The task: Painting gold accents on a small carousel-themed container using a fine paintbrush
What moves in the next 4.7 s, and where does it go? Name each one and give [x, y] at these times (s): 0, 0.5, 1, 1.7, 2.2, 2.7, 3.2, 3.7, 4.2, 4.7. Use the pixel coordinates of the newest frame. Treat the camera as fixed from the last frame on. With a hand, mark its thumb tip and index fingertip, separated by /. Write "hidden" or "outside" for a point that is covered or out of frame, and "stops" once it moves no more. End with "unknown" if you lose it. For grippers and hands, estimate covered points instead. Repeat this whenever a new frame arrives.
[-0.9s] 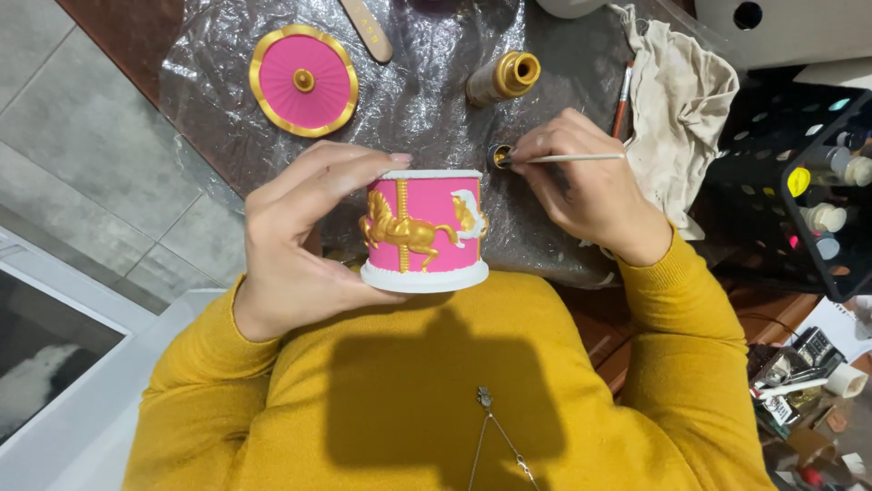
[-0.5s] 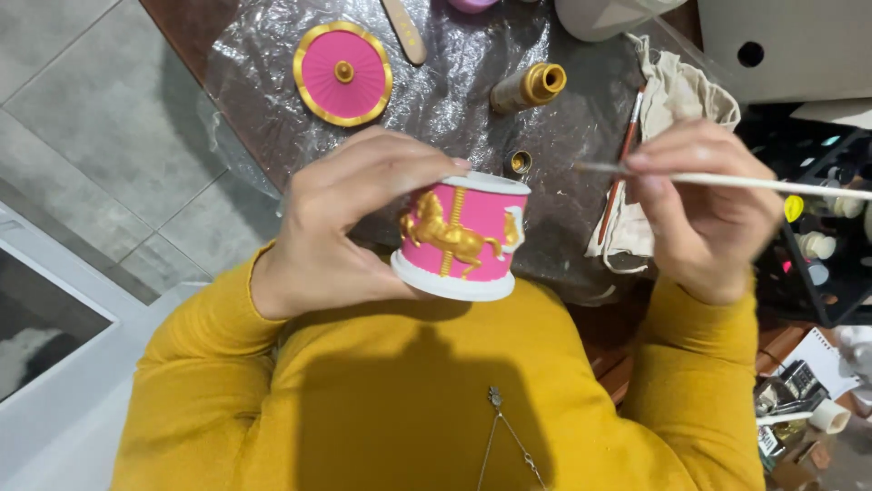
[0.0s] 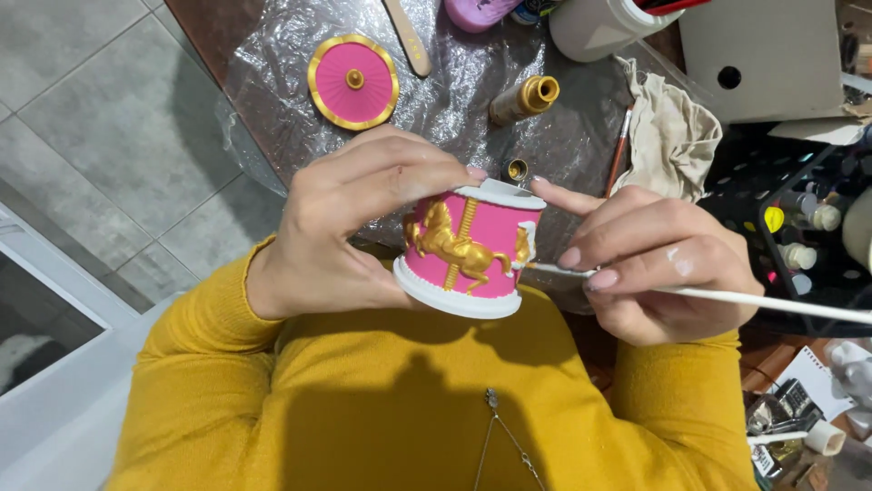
fine white-handled paintbrush: [708, 293] [702, 300] [697, 302] [687, 297] stops
left hand: [477, 276]/[474, 173] [478, 290]/[471, 170] [478, 285]/[471, 170] [472, 292]/[468, 168] [474, 291]/[467, 169] [475, 293]/[467, 168] [474, 295]/[469, 169] [478, 291]/[468, 174] [477, 289]/[468, 174] [476, 297]/[466, 176]
right hand: [600, 295]/[596, 287] [586, 296]/[587, 285] [582, 296]/[579, 285] [580, 294]/[575, 283] [578, 293]/[575, 283] [577, 290]/[575, 282] [578, 294]/[578, 285] stops

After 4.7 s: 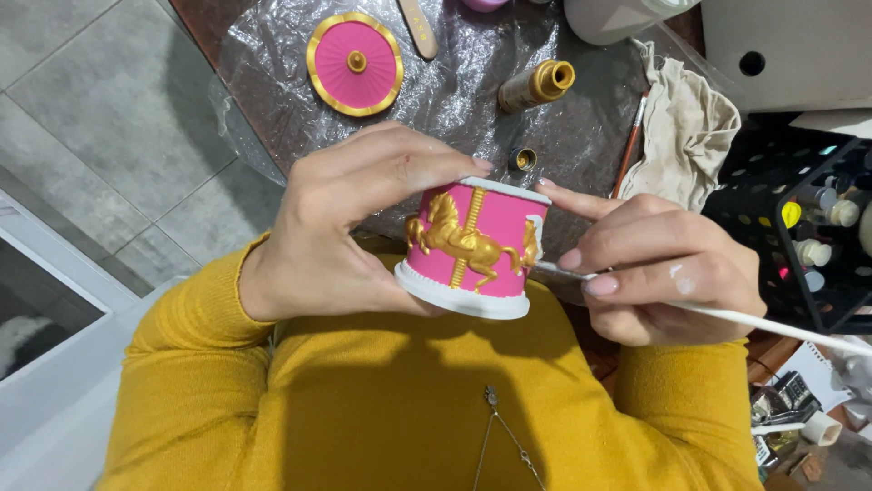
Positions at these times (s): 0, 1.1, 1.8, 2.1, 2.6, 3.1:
fine white-handled paintbrush: [711, 311] [733, 272] [716, 340] [711, 343] [709, 356] [709, 314]
left hand: [487, 301]/[478, 171] [466, 311]/[484, 168] [488, 276]/[484, 190] [479, 285]/[481, 191] [464, 290]/[477, 186] [463, 289]/[476, 187]
right hand: [598, 303]/[599, 291] [657, 296]/[652, 279] [604, 332]/[601, 312] [598, 330]/[598, 311] [596, 341]/[595, 326] [600, 319]/[605, 311]

